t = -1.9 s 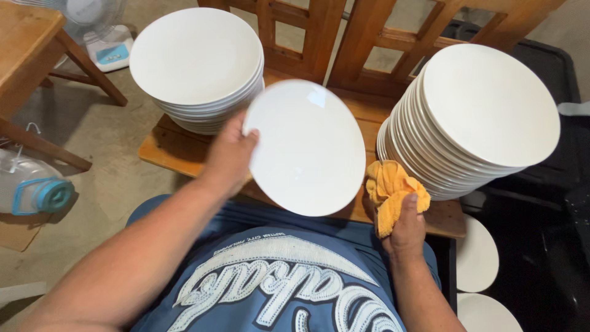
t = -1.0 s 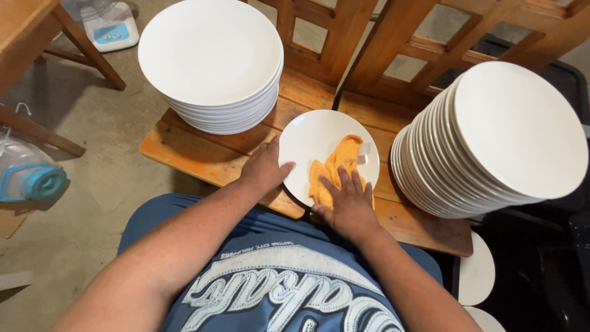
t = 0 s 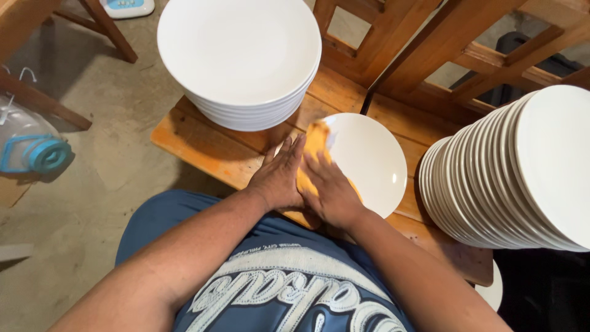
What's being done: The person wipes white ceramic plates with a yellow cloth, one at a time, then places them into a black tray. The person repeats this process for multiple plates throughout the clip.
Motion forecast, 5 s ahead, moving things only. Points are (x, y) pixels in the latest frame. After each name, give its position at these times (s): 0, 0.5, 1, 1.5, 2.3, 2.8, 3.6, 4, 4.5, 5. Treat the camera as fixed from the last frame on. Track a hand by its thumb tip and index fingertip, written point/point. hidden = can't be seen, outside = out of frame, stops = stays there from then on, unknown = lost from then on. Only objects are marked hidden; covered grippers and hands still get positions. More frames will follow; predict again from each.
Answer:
yellow cloth: (315, 159) (375, 177) (355, 136) (323, 160) (368, 223) (409, 248) (373, 210) (448, 235) (401, 186) (385, 245)
white ceramic plate: (351, 169) (349, 170) (350, 171) (352, 172) (351, 175) (356, 175) (393, 222) (396, 240) (392, 243) (383, 221)
left hand: (310, 203)/(300, 134) (313, 219)/(307, 139) (311, 217)/(305, 140) (309, 217)/(300, 142) (313, 227)/(320, 165) (330, 203)/(356, 187) (351, 229)/(367, 210) (367, 261)/(373, 216) (369, 275)/(390, 246) (361, 251)/(371, 212)
right hand: (304, 192)/(304, 163) (346, 209)/(364, 179) (319, 146)/(344, 122) (303, 190)/(304, 159) (366, 246)/(375, 228) (439, 244)/(415, 221) (370, 246)/(392, 209) (455, 232)/(462, 211) (401, 215)/(401, 184) (410, 207)/(389, 206)

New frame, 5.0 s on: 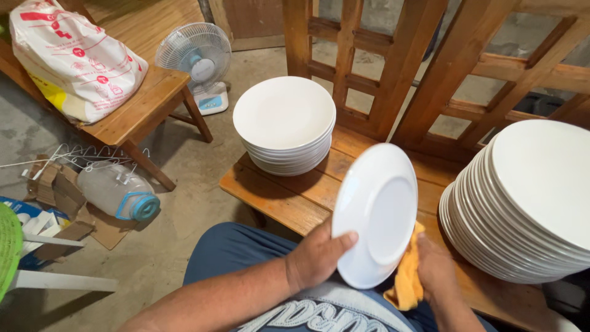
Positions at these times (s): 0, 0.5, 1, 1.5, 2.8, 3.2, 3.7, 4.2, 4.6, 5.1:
yellow cloth: (408, 272) (359, 204) (420, 211) (418, 221) (418, 221) (418, 221) (418, 221) (408, 220) (399, 234) (393, 222)
white ceramic plate: (375, 216) (382, 206) (370, 215) (419, 269) outside outside outside outside outside outside
left hand: (356, 236)/(369, 214) (321, 203)/(357, 200) (331, 206)/(348, 197) (360, 294)/(390, 279) (407, 288)/(447, 264) (407, 288)/(447, 265) (404, 288)/(447, 265) (402, 283)/(429, 264) (324, 149)/(330, 127) (248, 122)/(240, 117)
right hand: (426, 233)/(408, 235) (343, 242)/(346, 208) (414, 242)/(419, 223) (488, 259)/(446, 244) outside outside outside outside outside (361, 251)/(374, 214)

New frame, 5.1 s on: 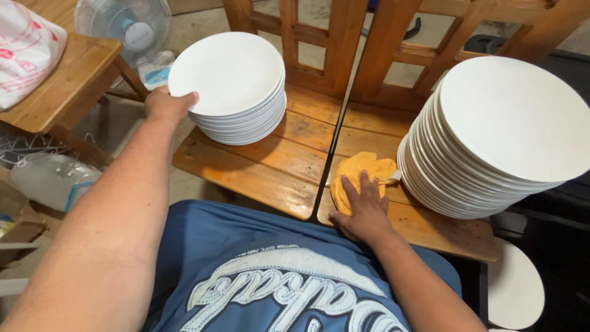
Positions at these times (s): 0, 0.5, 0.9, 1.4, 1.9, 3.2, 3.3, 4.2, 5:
yellow cloth: (360, 181) (358, 189) (399, 209) (407, 215) (344, 157) (314, 177) (301, 165) (360, 149) (385, 215)
white ceramic plate: (226, 74) (207, 69) (295, 124) (333, 159) (328, 157) (327, 155) (328, 157) (327, 156) (334, 159)
left hand: (195, 96)/(186, 91) (164, 80)/(153, 63) (243, 118)/(240, 94) (294, 154)/(295, 139) (298, 173)/(280, 134) (297, 201)/(283, 139) (297, 198)/(283, 139) (298, 197)/(288, 143) (316, 217)/(332, 175)
right hand: (333, 213)/(343, 175) (347, 218)/(347, 202) (428, 197)/(399, 183) (435, 209)/(414, 191) (334, 180)/(343, 154) (319, 185)/(324, 168) (301, 185)/(308, 161) (352, 156)/(364, 143) (419, 204)/(382, 188)

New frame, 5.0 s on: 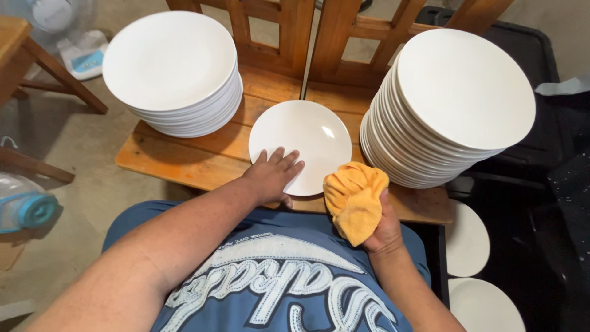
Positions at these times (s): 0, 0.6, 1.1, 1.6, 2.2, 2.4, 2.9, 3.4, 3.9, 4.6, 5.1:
yellow cloth: (356, 200) (373, 178) (328, 153) (334, 162) (353, 142) (370, 174) (332, 99) (337, 148) (299, 86) (344, 139) (353, 154)
white ceramic plate: (301, 148) (298, 121) (312, 176) (307, 178) (316, 179) (320, 176) (312, 197) (269, 164) (319, 179) (293, 155) (354, 223)
left hand: (288, 208)/(300, 164) (287, 138)/(290, 134) (282, 184)/(304, 178) (307, 196)/(308, 168) (301, 225)/(316, 188) (297, 236)/(317, 183) (298, 228)/(325, 180) (243, 194)/(267, 152) (284, 162)/(306, 149) (257, 171)/(267, 139) (300, 260)/(340, 247)
right hand: (386, 186)/(350, 173) (393, 178)/(380, 156) (324, 166)/(346, 125) (319, 186)/(344, 151) (363, 121)/(352, 114) (382, 127)/(365, 129) (324, 132)/(329, 100) (338, 164)/(347, 143) (297, 144)/(302, 118) (343, 159)/(351, 143) (427, 186)/(387, 175)

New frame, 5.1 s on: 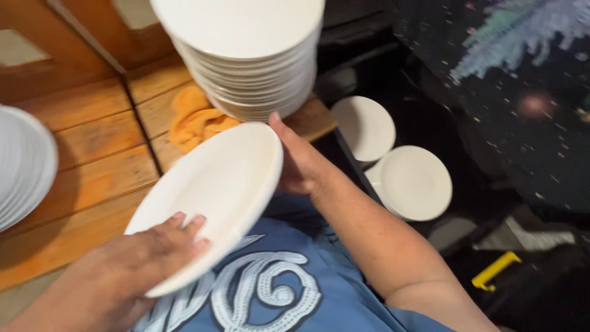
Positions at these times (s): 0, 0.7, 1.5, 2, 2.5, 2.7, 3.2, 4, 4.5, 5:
yellow cloth: (195, 120) (195, 120) (195, 120) (195, 120) (195, 120) (195, 120) (198, 132) (117, 208) (172, 162) (180, 182)
white ceramic plate: (206, 207) (405, 136) (382, 125) (378, 126) (371, 130) (371, 132) stops
left hand: (171, 279)/(203, 239) (253, 183)/(275, 145) (243, 203)/(262, 155) (244, 203)/(260, 157) (242, 204)/(258, 157) (243, 205)/(260, 158) (225, 195)/(245, 161) (99, 202)/(98, 167) (7, 191)/outside outside
right hand: (268, 122)/(236, 133) (460, 159)/(447, 150) (391, 154)/(393, 153) (384, 156)/(388, 153) (369, 163)/(382, 157) (367, 166)/(377, 161) (345, 142)/(359, 123) (202, 198)/(198, 181) (183, 171)/(182, 152) (203, 207)/(185, 181)

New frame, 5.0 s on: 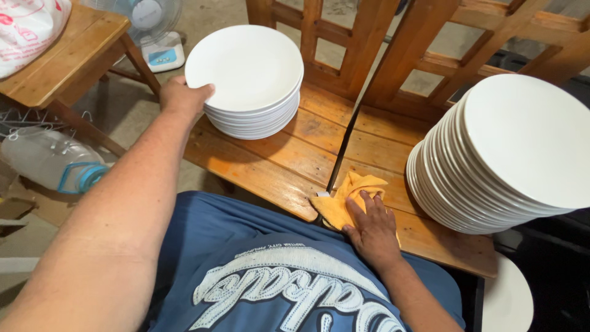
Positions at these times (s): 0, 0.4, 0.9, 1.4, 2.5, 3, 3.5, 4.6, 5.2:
yellow cloth: (351, 200) (354, 203) (413, 223) (426, 217) (347, 134) (310, 182) (324, 162) (368, 173) (319, 154)
white ceramic plate: (243, 68) (236, 66) (332, 142) (342, 167) (342, 160) (344, 161) (343, 160) (344, 161) (347, 164)
left hand: (213, 89)/(202, 80) (192, 69)/(181, 54) (288, 126)/(287, 104) (307, 155)/(306, 141) (309, 201)/(303, 140) (309, 192)/(299, 135) (313, 194)/(303, 145) (314, 196)/(302, 144) (314, 198)/(300, 141)
right hand: (345, 228)/(351, 201) (339, 234)/(352, 205) (436, 221)/(430, 205) (435, 223)/(439, 205) (334, 143)/(353, 123) (323, 210)/(314, 190) (315, 197)/(315, 172) (358, 193)/(366, 177) (308, 188)/(312, 170)

